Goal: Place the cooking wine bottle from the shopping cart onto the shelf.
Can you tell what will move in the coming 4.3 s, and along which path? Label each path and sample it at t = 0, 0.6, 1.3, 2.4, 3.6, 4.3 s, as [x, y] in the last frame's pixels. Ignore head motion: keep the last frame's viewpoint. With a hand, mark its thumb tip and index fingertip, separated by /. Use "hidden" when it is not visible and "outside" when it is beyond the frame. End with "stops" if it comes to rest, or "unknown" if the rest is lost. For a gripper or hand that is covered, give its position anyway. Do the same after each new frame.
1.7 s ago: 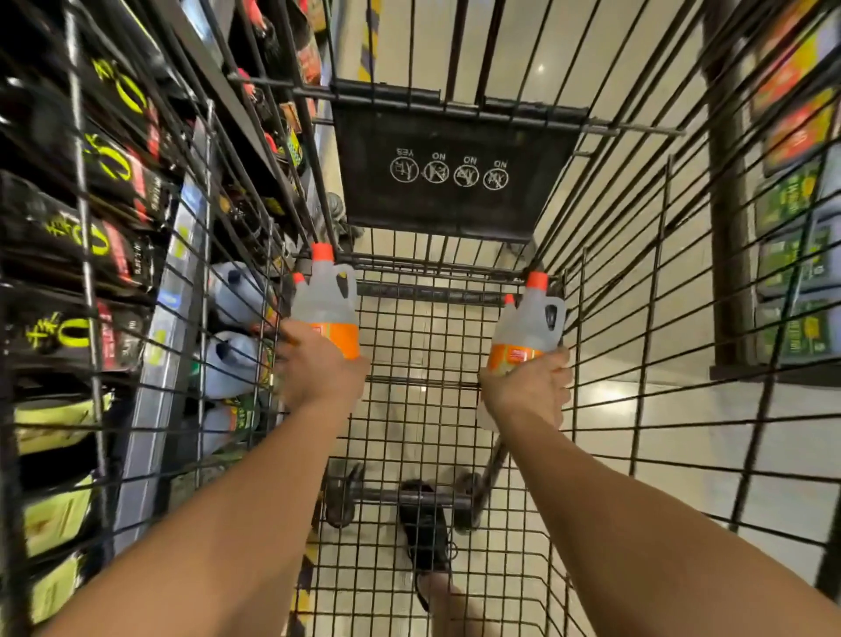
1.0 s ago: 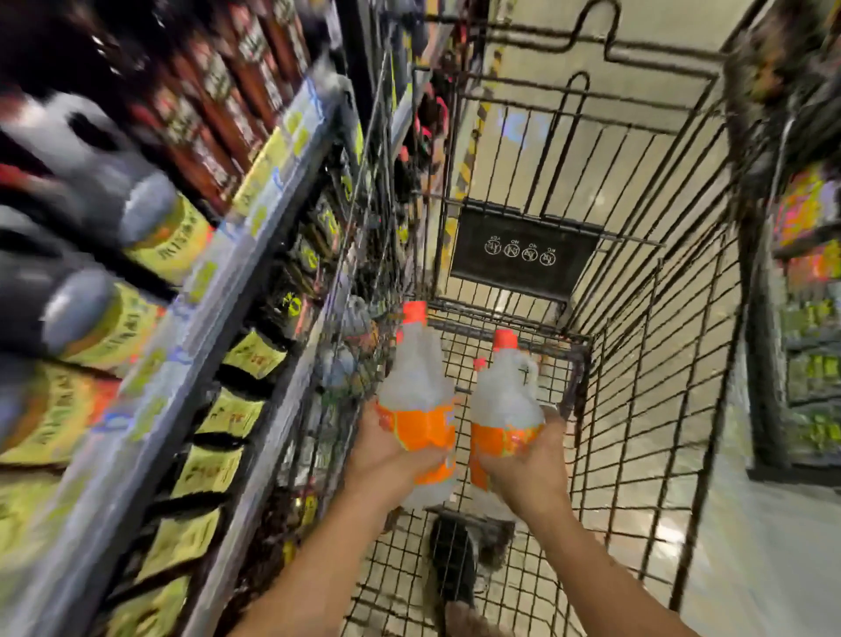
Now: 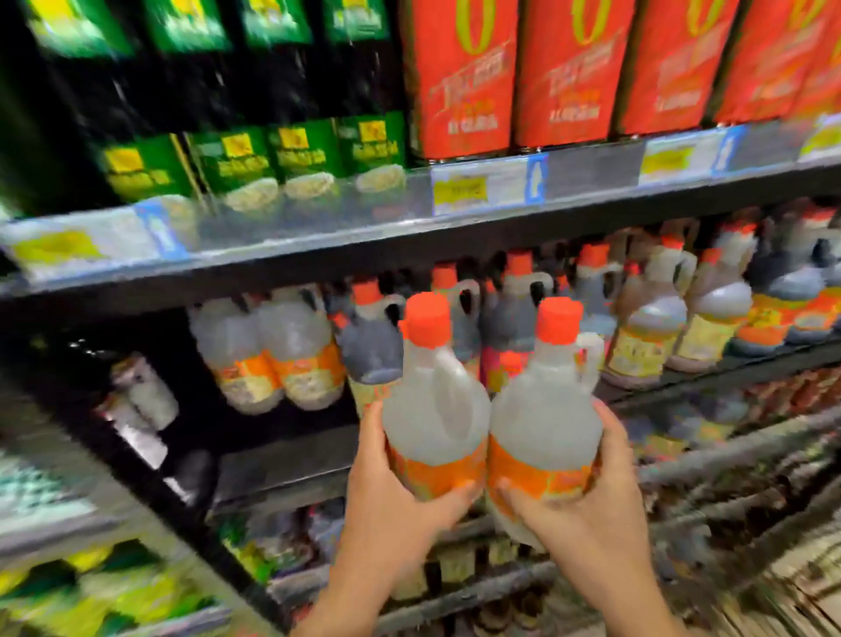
clear jug with orange label: [435, 414] [247, 421] [235, 399] [223, 399] [225, 407] [225, 411]
clear jug with orange label: [545, 423] [323, 416] [292, 393] [278, 400] [293, 398] [293, 390]
left hand: [483, 495]/[419, 394] [302, 462]/[217, 407] [271, 433]/[201, 403] [266, 457]/[205, 408] [187, 335]/[179, 326] [198, 331]/[191, 323]
right hand: [501, 500]/[564, 397] [294, 471]/[352, 383] [269, 446]/[345, 371] [301, 438]/[327, 378] [278, 343]/[302, 342] [276, 342]/[305, 330]

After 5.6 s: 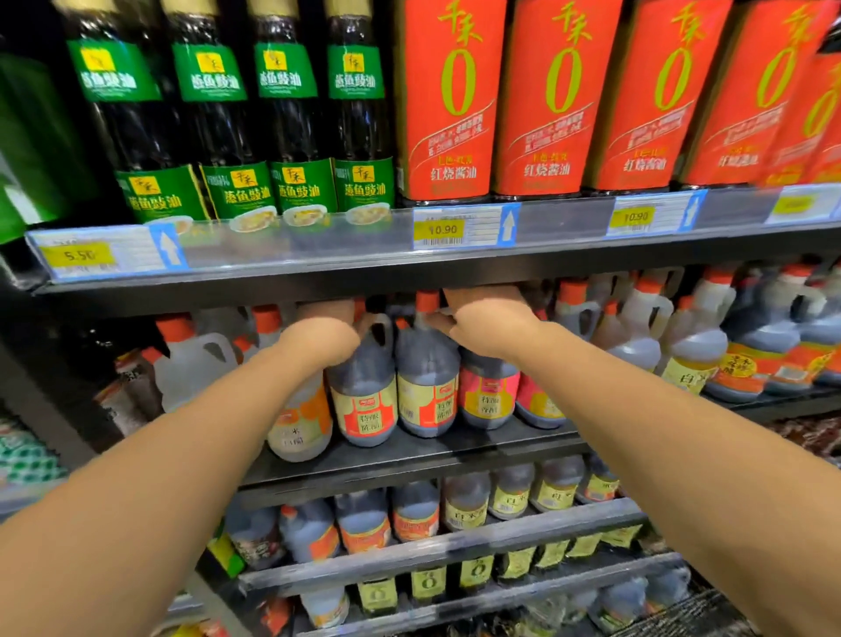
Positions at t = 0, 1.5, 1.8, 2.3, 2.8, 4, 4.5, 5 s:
dark vinegar jug with cream and red label: [363, 384] [362, 357] [362, 357] [362, 357] [362, 357] [362, 357] [362, 357] hidden
dark vinegar jug with cream and red label: [427, 372] [454, 388] stops
dark vinegar jug with pink label: [488, 381] [488, 381] [494, 364] [490, 369] [530, 375] stops
dark vinegar jug with pink label: [541, 387] [541, 387] [565, 359] [563, 362] [572, 363] stops
rice vinegar jug with yellow label: [631, 335] [631, 335] [631, 335] [631, 335] [631, 335] [651, 356] [662, 354] [687, 372]
left hand: [370, 314]/[349, 302] [509, 316]/[497, 309] [494, 313]/[484, 300] [477, 319]/[478, 297] [541, 339]/[530, 303] [654, 302]/[629, 314] [658, 303]/[633, 316] [750, 362]/[740, 303]
right hand: [427, 312]/[441, 291] [596, 313]/[639, 312] [569, 303]/[567, 272] [571, 309]/[558, 277] [635, 318]/[637, 289] [703, 306]/[712, 289] [705, 308]/[718, 303] [785, 340]/[799, 297]

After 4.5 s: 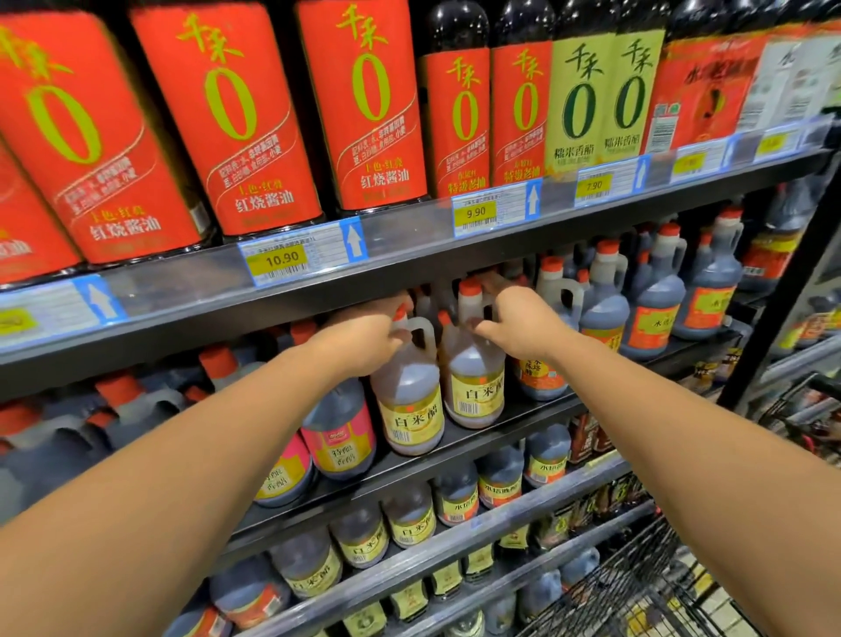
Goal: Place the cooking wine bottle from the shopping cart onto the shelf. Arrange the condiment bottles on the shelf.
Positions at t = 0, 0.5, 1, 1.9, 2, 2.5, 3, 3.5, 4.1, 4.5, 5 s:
black wire shopping cart: [644, 584] [644, 584] [644, 584] [644, 584] [644, 584] outside outside outside outside outside outside
left hand: [403, 330]/[383, 348] [471, 387]/[467, 320] [507, 492]/[517, 424] outside outside [540, 631]/[526, 636] [624, 615]/[609, 609] [708, 566]/[695, 564] [812, 512]/[805, 517] outside outside
right hand: [472, 320]/[486, 312] [523, 349]/[535, 299] [617, 510]/[647, 463] outside outside outside outside outside outside outside outside

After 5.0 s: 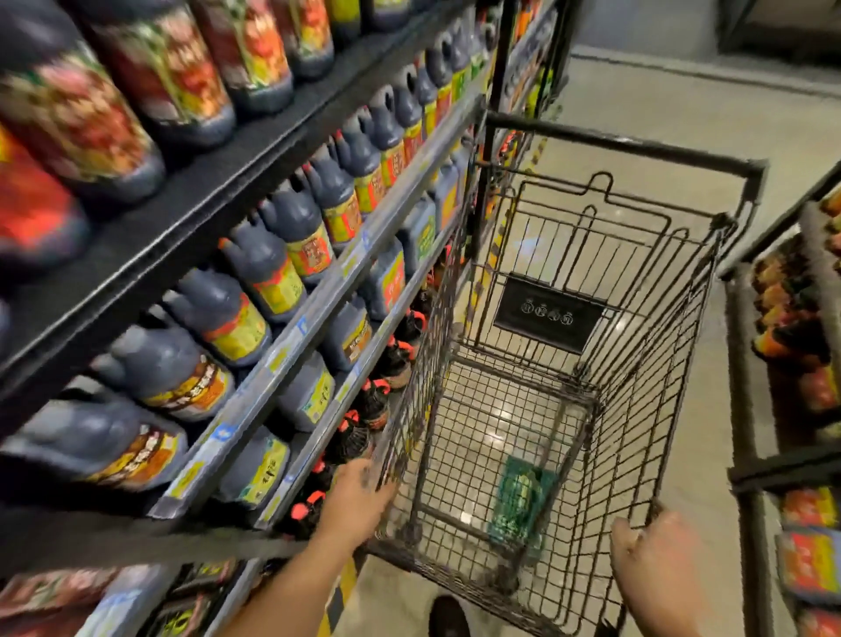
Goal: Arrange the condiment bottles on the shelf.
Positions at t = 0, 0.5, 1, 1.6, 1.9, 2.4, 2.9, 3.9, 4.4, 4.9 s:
black wire shopping cart: [519, 401] [472, 385] stops
left hand: [394, 482]/[377, 466] outside unknown
right hand: [618, 519]/[647, 516] [86, 530]/[89, 508] unknown

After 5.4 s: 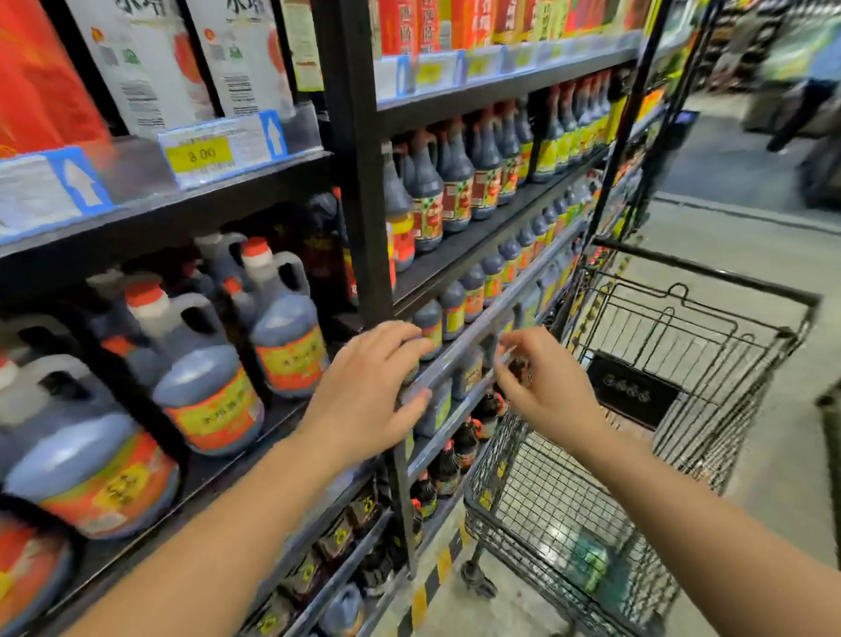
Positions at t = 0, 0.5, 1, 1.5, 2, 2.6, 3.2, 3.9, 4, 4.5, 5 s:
black wire shopping cart: [605, 460] [605, 460] [609, 446] [637, 407] [648, 368] [659, 336] [668, 311] hidden hidden hidden hidden
left hand: [428, 391]/[430, 345] [509, 462]/[489, 435] [492, 475]/[486, 463] [541, 438]/[528, 405] [564, 389]/[554, 363] [593, 350]/[580, 328] [610, 325]/[592, 312] [545, 197]/[543, 197] [523, 190]/[520, 187] [415, 192]/[400, 172] [363, 200]/[318, 172]
right hand: [495, 363]/[497, 340] [651, 526]/[687, 519] [667, 560]/[681, 565] [701, 486]/[713, 485] [704, 427]/[717, 429] [719, 380]/[732, 377] [721, 340]/[745, 338] [564, 184]/[558, 190] [547, 176]/[541, 182] [445, 177]/[437, 164] [387, 160]/[372, 150]

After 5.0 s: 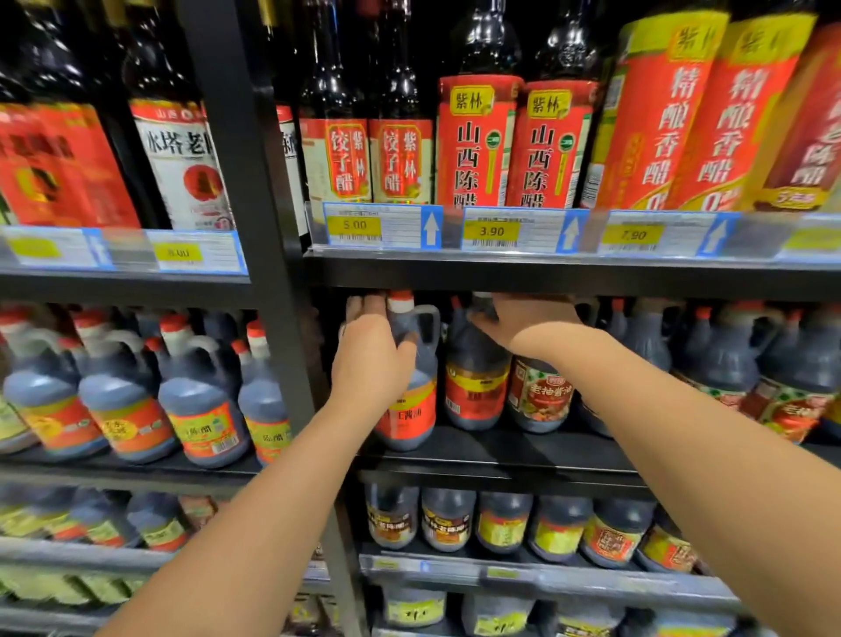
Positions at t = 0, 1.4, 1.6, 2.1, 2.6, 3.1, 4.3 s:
soy sauce jug with red and yellow label: [406, 384] [393, 365] stops
soy sauce jug with red and yellow label: [476, 370] [506, 388] stops
dark soy sauce jug with picture label: [540, 381] [540, 381] [540, 381] [544, 377] [544, 379] [556, 392] [580, 370]
dark soy sauce jug with picture label: [637, 355] [637, 355] [637, 355] [626, 377] [637, 387] [642, 391] [651, 403]
dark soy sauce jug with picture label: [716, 368] [716, 368] [716, 368] [716, 368] [716, 368] [716, 368] [720, 399]
left hand: [408, 336]/[379, 289] [502, 387]/[495, 332] [561, 376]/[565, 328] [571, 312]/[555, 316] [564, 310]/[548, 312] [592, 305]/[562, 307] [795, 348]/[770, 309]
right hand: [469, 306]/[480, 287] [606, 335]/[622, 297] [649, 332]/[680, 333] [641, 307]/[651, 294] [662, 316]/[672, 313] [667, 316]/[676, 309] [810, 380]/outside

